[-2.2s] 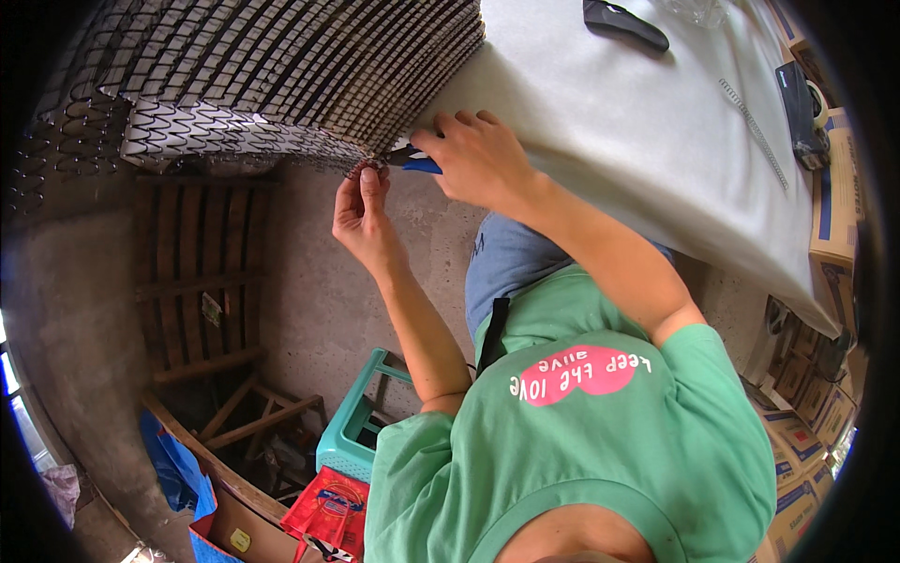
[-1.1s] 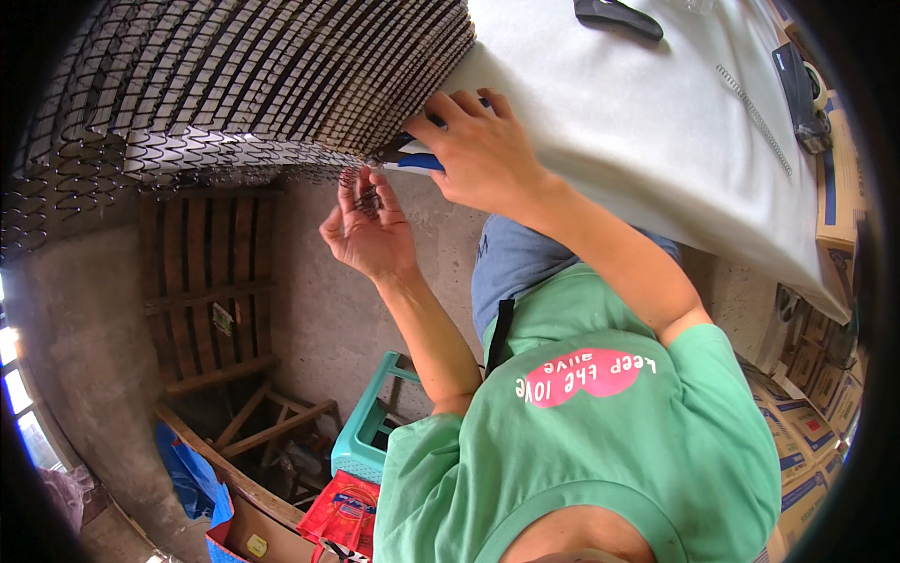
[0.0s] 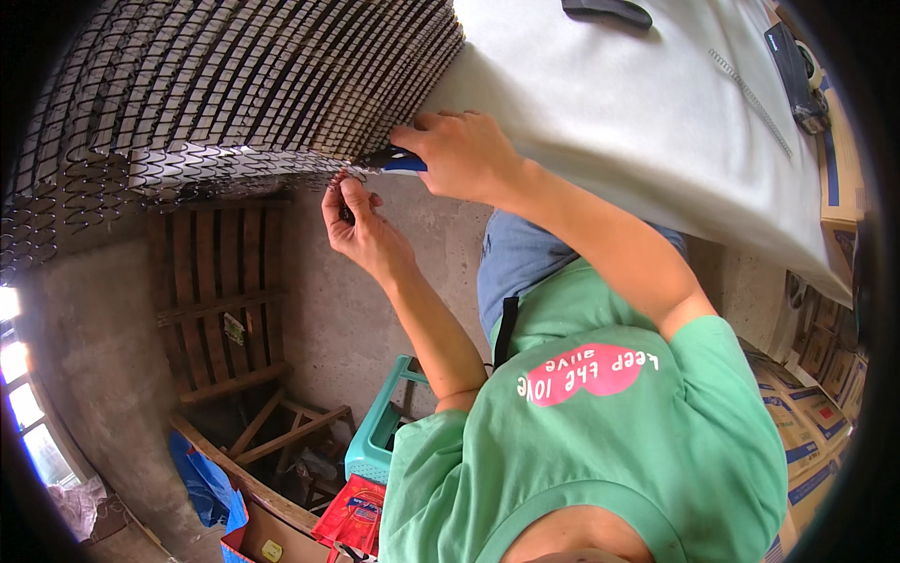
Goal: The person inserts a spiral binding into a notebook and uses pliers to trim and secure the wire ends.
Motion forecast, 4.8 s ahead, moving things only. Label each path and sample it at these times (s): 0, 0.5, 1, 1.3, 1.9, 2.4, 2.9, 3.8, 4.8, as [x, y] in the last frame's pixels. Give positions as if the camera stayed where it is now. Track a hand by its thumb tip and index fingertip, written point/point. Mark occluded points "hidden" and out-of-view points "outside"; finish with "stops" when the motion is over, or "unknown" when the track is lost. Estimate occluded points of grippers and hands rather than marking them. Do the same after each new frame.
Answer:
blue-handled cutting pliers: [398, 159] [394, 156] [404, 156] [389, 155] [378, 156] [379, 155] [387, 142] [379, 142] [360, 145]
bunch of black spiral wire offcuts: [346, 200] [339, 187] [334, 198] [334, 201] [329, 191] [328, 188] [324, 194] [315, 193] [297, 190]
left hand: [344, 183]/[344, 174] [329, 185]/[331, 170] [333, 179]/[330, 167] [335, 181]/[331, 170] [330, 178]/[320, 168] [327, 178]/[318, 169] [325, 180]/[312, 170] [311, 179]/[308, 169] [296, 178]/[288, 173]
right hand: [421, 167]/[406, 149] [416, 155]/[402, 136] [425, 157]/[408, 135] [412, 157]/[400, 134] [401, 152]/[387, 131] [406, 156]/[387, 131] [409, 144]/[392, 116] [402, 149]/[384, 120] [389, 151]/[372, 125]

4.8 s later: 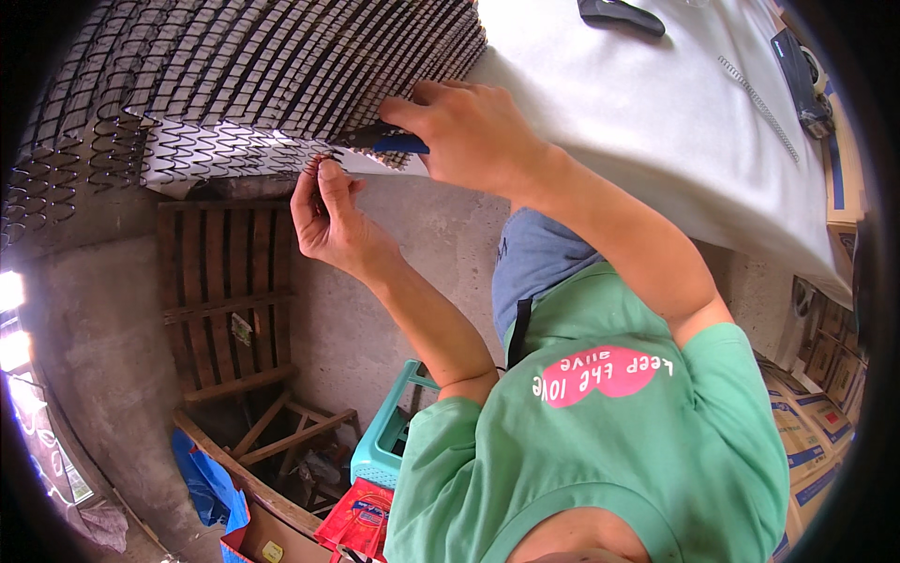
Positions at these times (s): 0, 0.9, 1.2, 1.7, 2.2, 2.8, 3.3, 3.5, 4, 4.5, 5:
blue-handled cutting pliers: [388, 138] [392, 123] [366, 132] [377, 119] [367, 129] [360, 120] [452, 122] [664, 135] [716, 202] [744, 140] [376, 101]
bunch of black spiral wire offcuts: [323, 180] [324, 179] [317, 176] [323, 174] [305, 167] [307, 162] [297, 233] [662, 122] hidden hidden hidden
left hand: [324, 168]/[314, 163] [307, 179]/[282, 166] [302, 172]/[292, 159] [303, 179]/[276, 162] [287, 168]/[273, 157] [288, 164]/[279, 148] [281, 226]/[271, 210] [686, 136]/[682, 92] outside [613, 301]/[662, 238] [252, 134]/[254, 133]
right hand: [417, 146]/[401, 119] [408, 124]/[398, 97] [389, 129]/[378, 105] [399, 120]/[380, 89] [401, 134]/[383, 109] [384, 128]/[372, 98] [475, 137]/[447, 86] [668, 156]/[672, 116] [712, 201]/[729, 182] [730, 147]/[737, 121] [401, 125]/[377, 74]

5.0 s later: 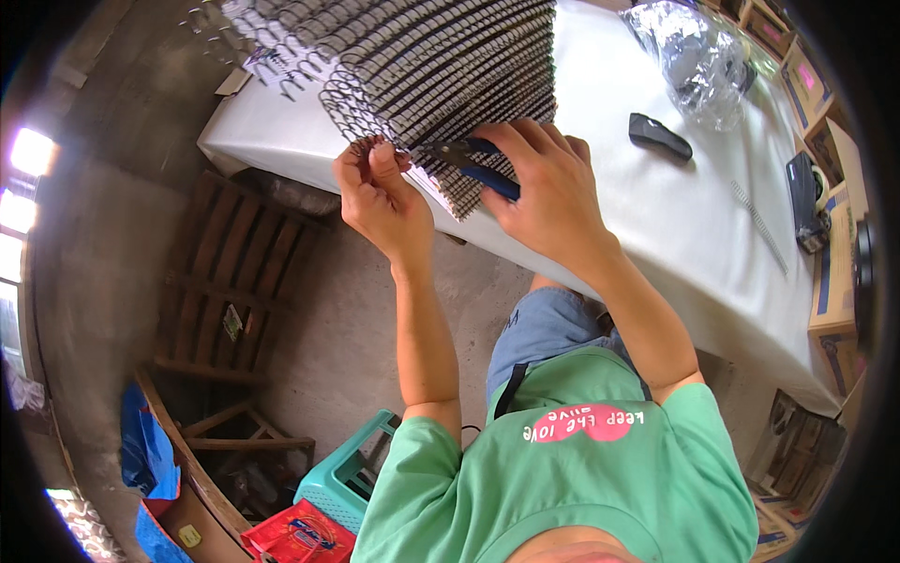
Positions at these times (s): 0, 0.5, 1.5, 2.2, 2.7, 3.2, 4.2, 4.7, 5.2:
blue-handled cutting pliers: [475, 159] [448, 162] [455, 144] [467, 138] [442, 139] [431, 133] [435, 124] [432, 111] [452, 103]
bunch of black spiral wire offcuts: hidden [361, 152] [367, 166] [350, 202] [371, 168] [357, 178] [352, 166] [340, 153] [337, 157]
left hand: [379, 142]/[374, 142] [369, 144]/[371, 146] [375, 155]/[378, 144] [335, 199]/[343, 184] [359, 134]/[381, 148] [359, 138]/[359, 130] [320, 160]/[346, 141] [345, 117]/[355, 102] [344, 114]/[351, 102]
right hand: [485, 184]/[485, 140] [463, 180]/[465, 150] [469, 163]/[472, 122] [480, 161]/[482, 109] [465, 156]/[466, 122] [461, 145]/[458, 112] [464, 144]/[458, 105] [453, 139]/[451, 87] [476, 128]/[474, 73]

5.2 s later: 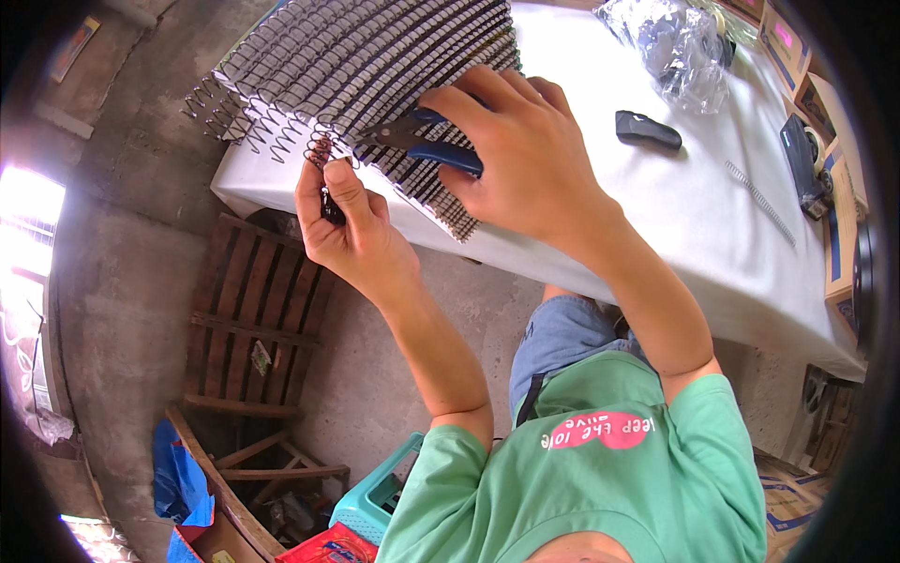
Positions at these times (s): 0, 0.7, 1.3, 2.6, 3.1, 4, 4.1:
blue-handled cutting pliers: [425, 138] [424, 133] [410, 131] [402, 112] [380, 113] stops
bunch of black spiral wire offcuts: [330, 201] [329, 199] [324, 195] [320, 212] [302, 191] [296, 162] [293, 167]
left hand: [330, 164]/[337, 150] [330, 160]/[322, 148] [321, 151]/[316, 142] [284, 193]/[293, 177] [274, 136]/[282, 116] [259, 161]/[278, 132] [252, 171]/[280, 140]
right hand: [451, 157]/[439, 108] [446, 159]/[434, 104] [444, 154]/[429, 105] [435, 134]/[408, 76] [409, 132]/[401, 82] [412, 128]/[394, 79] [416, 130]/[398, 81]

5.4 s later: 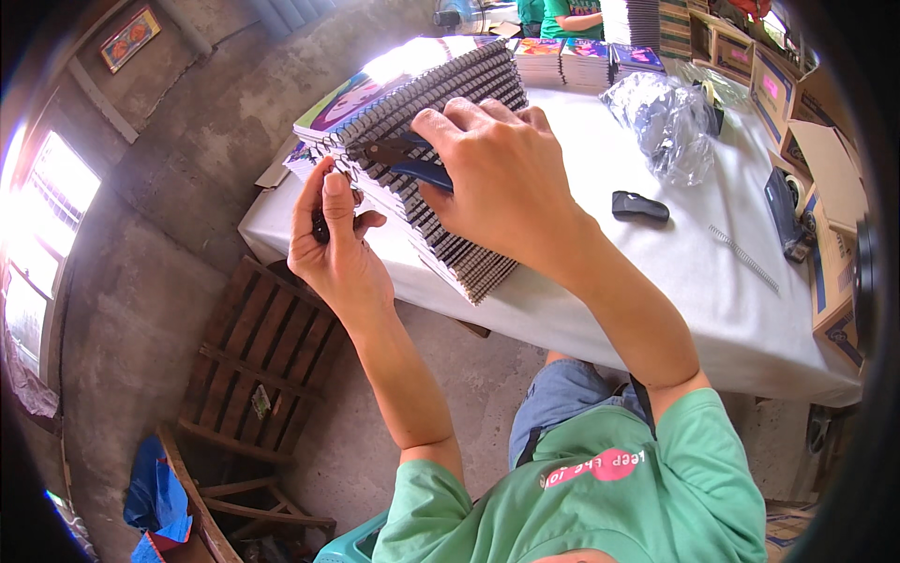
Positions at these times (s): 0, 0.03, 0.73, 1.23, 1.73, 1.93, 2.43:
blue-handled cutting pliers: [406, 155] [407, 154] [409, 136] [400, 151] [689, 286] [694, 308] [695, 310]
bunch of black spiral wire offcuts: [322, 224] [322, 223] [316, 212] [301, 209] [648, 211] [692, 173] hidden
left hand: [332, 178]/[331, 158] [332, 178]/[332, 158] [335, 166]/[317, 141] [313, 170]/[310, 152] [647, 189]/[654, 188] [685, 149]/[688, 155] [727, 144]/[728, 144]
right hand: [439, 182]/[427, 126] [438, 180]/[427, 127] [433, 159]/[425, 105] [425, 176]/[420, 136] [680, 295]/[689, 273] [685, 322]/[700, 294] [686, 320]/[703, 290]

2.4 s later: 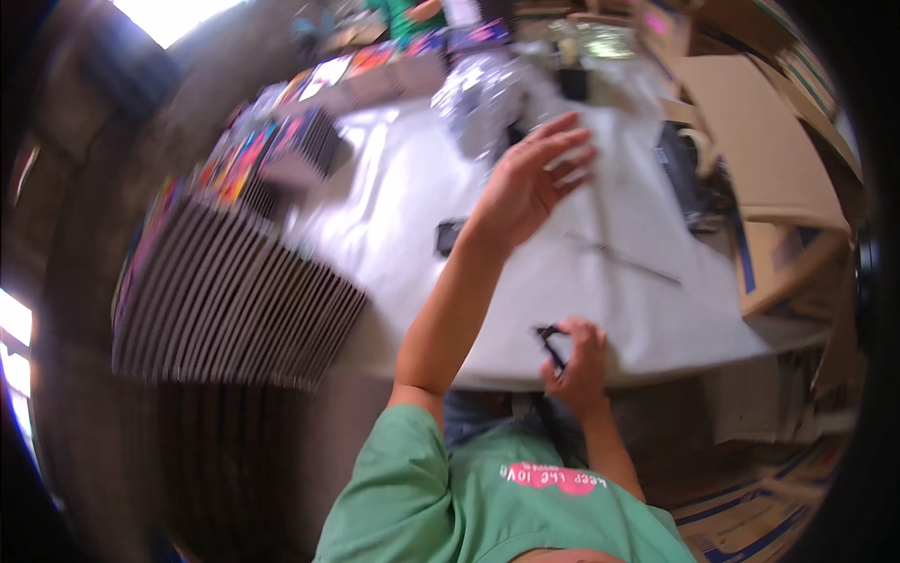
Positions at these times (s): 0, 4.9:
blue-handled cutting pliers: [553, 343] [339, 387]
right hand: [544, 355]/[559, 319] [340, 398]/[330, 378]

